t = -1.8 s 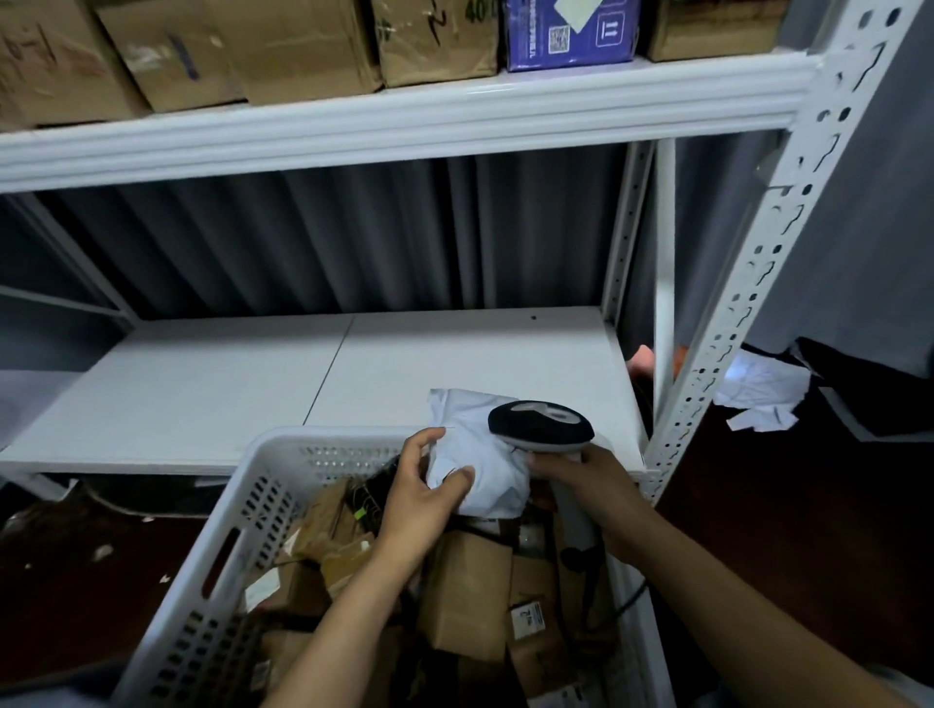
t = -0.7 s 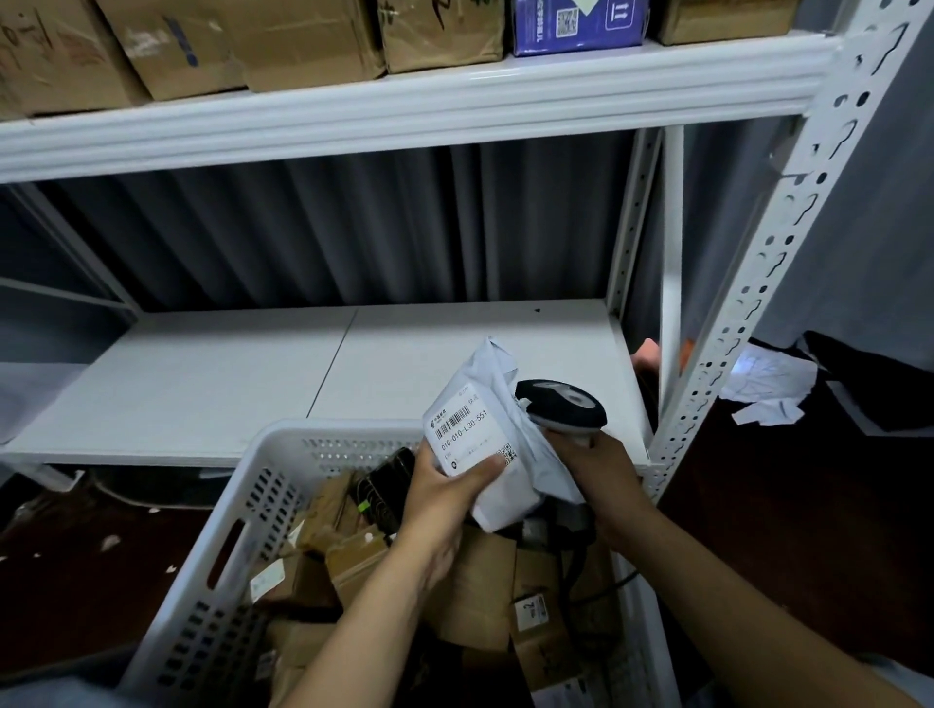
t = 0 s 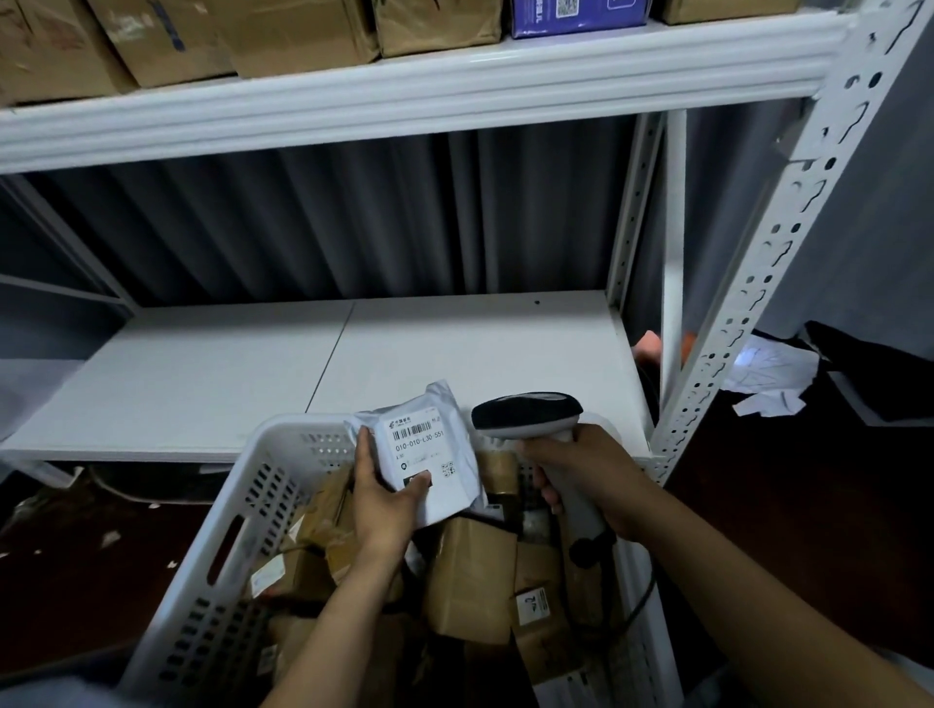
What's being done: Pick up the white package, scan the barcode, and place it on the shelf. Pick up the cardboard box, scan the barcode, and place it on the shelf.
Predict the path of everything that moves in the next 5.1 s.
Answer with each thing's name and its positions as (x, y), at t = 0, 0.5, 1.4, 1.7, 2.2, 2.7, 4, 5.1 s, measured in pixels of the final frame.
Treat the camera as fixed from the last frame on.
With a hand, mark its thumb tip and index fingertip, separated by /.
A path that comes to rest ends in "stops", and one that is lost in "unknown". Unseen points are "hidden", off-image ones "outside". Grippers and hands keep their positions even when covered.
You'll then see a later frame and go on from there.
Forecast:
handheld barcode scanner: (540, 435) (553, 425) (570, 353) (569, 118) outside outside (498, 257) (437, 469)
white plastic mailer package: (423, 457) (422, 453) (441, 349) (414, 166) outside outside outside outside
left hand: (427, 478)/(365, 425) (426, 475)/(369, 423) (403, 351)/(383, 327) (374, 161)/(383, 123) outside outside (368, 285)/(374, 249) (368, 552)/(358, 496)
right hand: (521, 446)/(531, 464) (534, 437)/(546, 459) (530, 370)/(524, 370) (500, 143)/(497, 107) outside outside (475, 283)/(479, 288) (428, 486)/(438, 502)

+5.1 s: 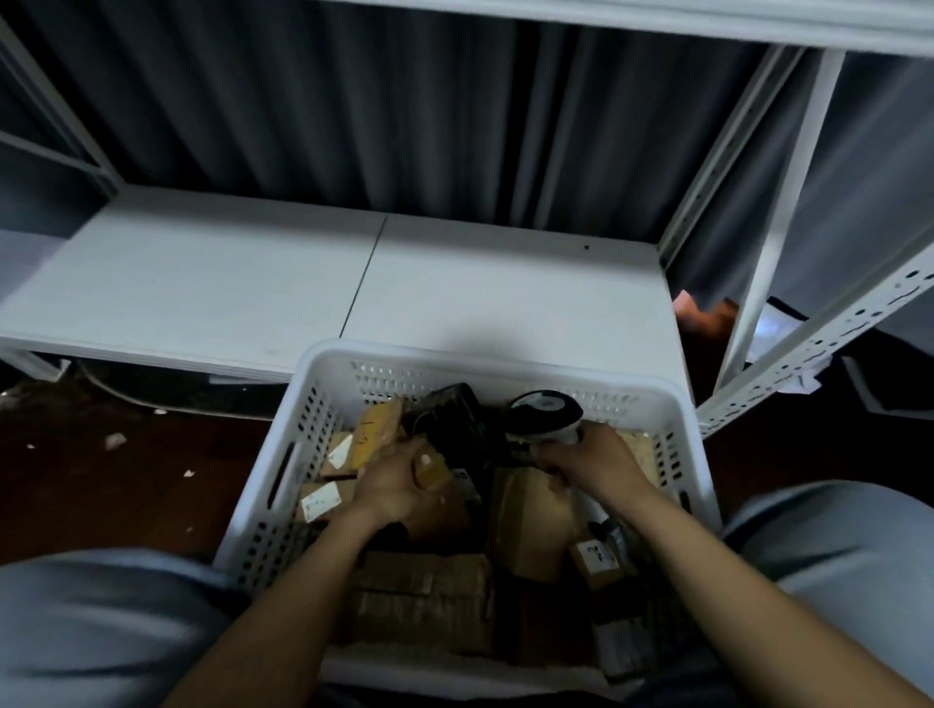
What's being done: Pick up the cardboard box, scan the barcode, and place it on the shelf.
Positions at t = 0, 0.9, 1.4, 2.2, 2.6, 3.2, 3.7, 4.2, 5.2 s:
handheld barcode scanner: (547, 428) (576, 380) (588, 375) (598, 362) (606, 363) (655, 259) outside hidden outside
small yellow-taped cardboard box: (433, 489) (487, 418) (476, 401) (420, 379) (419, 377) (481, 284) outside outside outside
left hand: (447, 495)/(426, 436) (457, 438)/(428, 377) (458, 470)/(394, 359) (421, 420)/(369, 360) (417, 415)/(367, 354) (444, 297)/(403, 268) outside unknown
right hand: (537, 444)/(547, 461) (549, 386)/(551, 368) (555, 385)/(558, 379) (577, 375)/(593, 400) (584, 377)/(606, 407) (614, 274)/(616, 270) outside unknown

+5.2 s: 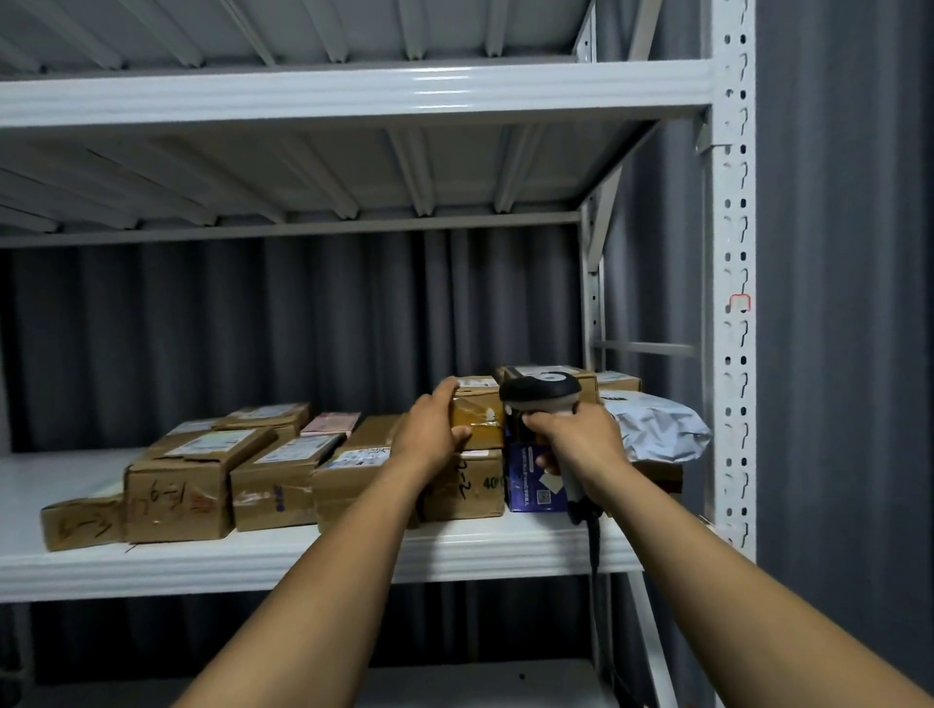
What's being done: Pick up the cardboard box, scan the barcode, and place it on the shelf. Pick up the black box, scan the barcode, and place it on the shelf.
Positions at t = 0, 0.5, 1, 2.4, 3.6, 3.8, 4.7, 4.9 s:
handheld barcode scanner: (549, 409) (503, 479) outside outside outside outside outside outside
left hand: (472, 428)/(455, 378) (394, 499)/(389, 450) outside outside outside outside outside outside
right hand: (526, 416)/(535, 428) (477, 494)/(483, 500) outside outside outside outside outside outside

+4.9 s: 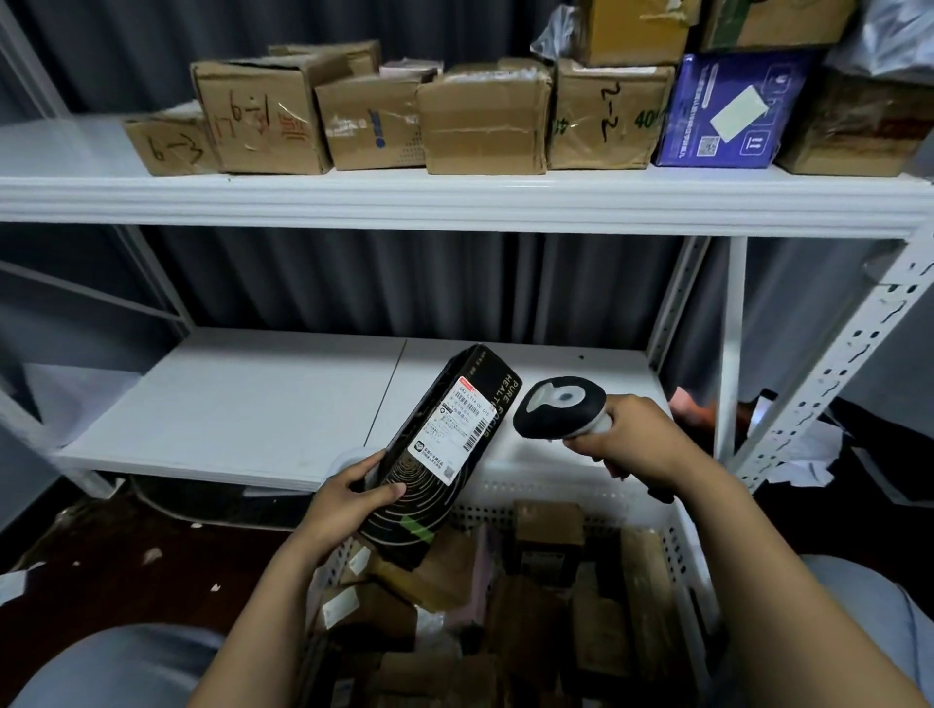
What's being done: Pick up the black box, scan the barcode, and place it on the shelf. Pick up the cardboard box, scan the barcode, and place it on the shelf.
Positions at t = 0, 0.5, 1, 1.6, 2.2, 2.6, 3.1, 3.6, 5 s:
handheld barcode scanner: (569, 418) (581, 414) (565, 388) (504, 299) (585, 17) outside outside outside (488, 490)
long black box: (439, 453) (438, 455) (428, 404) (334, 317) outside outside outside outside hidden
cardboard box with red scribbles: (438, 574) (438, 574) (438, 574) (438, 574) hidden hidden hidden hidden (425, 545)
left hand: (404, 490)/(389, 452) (400, 492)/(391, 452) (383, 445)/(373, 404) (258, 381)/(280, 317) (403, 59)/(397, 19) outside (522, 21)/outside (520, 19)/outside (413, 551)/(397, 540)
right hand: (569, 440)/(580, 437) (579, 434)/(593, 433) (542, 411)/(541, 388) (467, 346)/(461, 292) (530, 45)/(535, 4) outside outside outside (482, 507)/(498, 509)

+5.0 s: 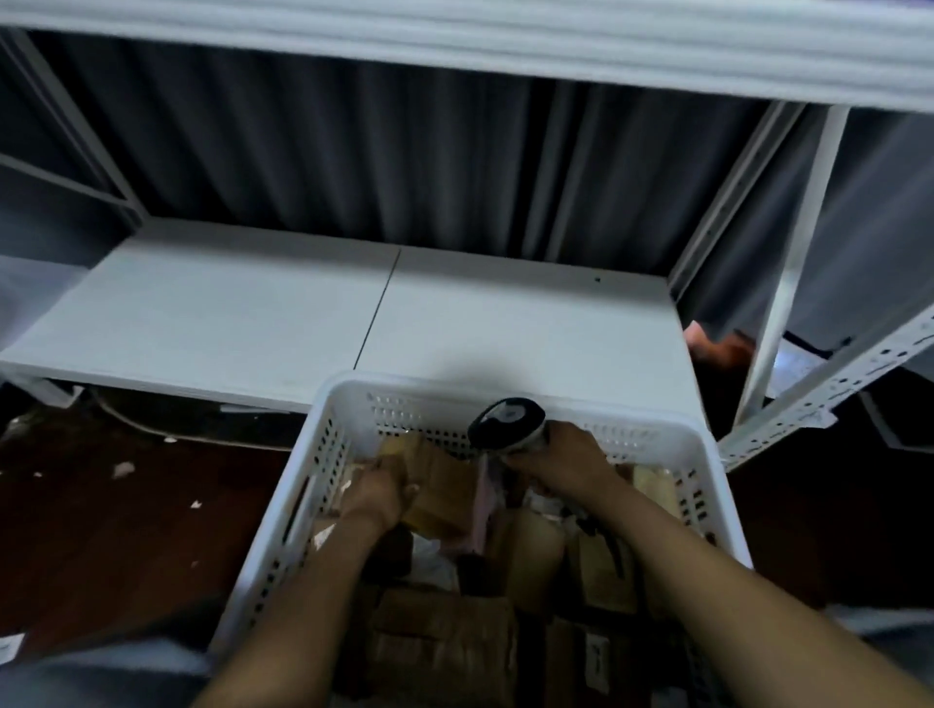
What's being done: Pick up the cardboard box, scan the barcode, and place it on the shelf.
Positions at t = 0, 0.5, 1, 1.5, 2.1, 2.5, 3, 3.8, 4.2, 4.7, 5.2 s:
handheld barcode scanner: (514, 434) (505, 455) (543, 461) (535, 452) (674, 401) (661, 384) (650, 391) (644, 369) (656, 359) (683, 347) (790, 57)
cardboard box with red scribbles: (433, 486) (427, 479) (435, 486) (452, 470) (547, 423) (541, 414) (530, 408) (524, 384) (442, 364) (455, 364) (462, 102)
left hand: (415, 487)/(396, 473) (423, 486)/(394, 451) (432, 489)/(388, 467) (421, 461)/(390, 440) (461, 454)/(441, 386) (467, 395)/(445, 386) (482, 420)/(430, 367) (469, 411)/(416, 331) (418, 417)/(344, 324) (433, 416)/(347, 320) (287, 131)/(294, 104)
right hand: (507, 453)/(523, 455) (491, 477)/(505, 478) (530, 480)/(542, 498) (516, 473)/(528, 485) (644, 369)/(625, 383) (631, 386)/(628, 371) (614, 385)/(609, 374) (610, 378)/(621, 357) (619, 370)/(629, 387) (640, 359)/(659, 384) (687, 92)/outside

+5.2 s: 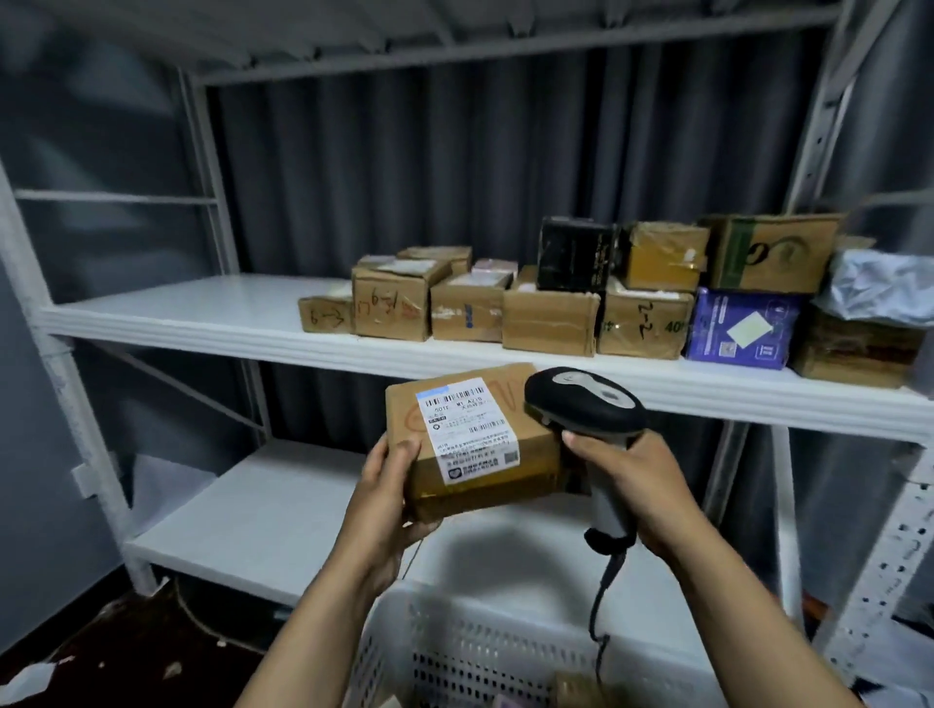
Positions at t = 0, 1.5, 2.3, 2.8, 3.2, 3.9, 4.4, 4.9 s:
handheld barcode scanner: (594, 428) (593, 205) (624, 340) (690, 694) (752, 701) (718, 685) (726, 676) (705, 655)
cardboard box with red scribbles: (474, 439) (495, 236) (501, 247) (501, 247) hidden hidden hidden hidden
cardboard box marked 4-2: (584, 692) (584, 692) (584, 692) (584, 692) outside outside (609, 707) (573, 702)
left hand: (411, 438)/(413, 423) (527, 247)/(479, 202) (507, 346)/(501, 305) (557, 689)/(550, 631) outside/(603, 698) outside/(580, 675) (587, 703)/(544, 675) outside
right hand: (561, 435)/(568, 408) (574, 218)/(580, 222) (610, 360)/(616, 364) outside outside (721, 704)/outside (699, 681)/(699, 679) (680, 663)/(676, 665)

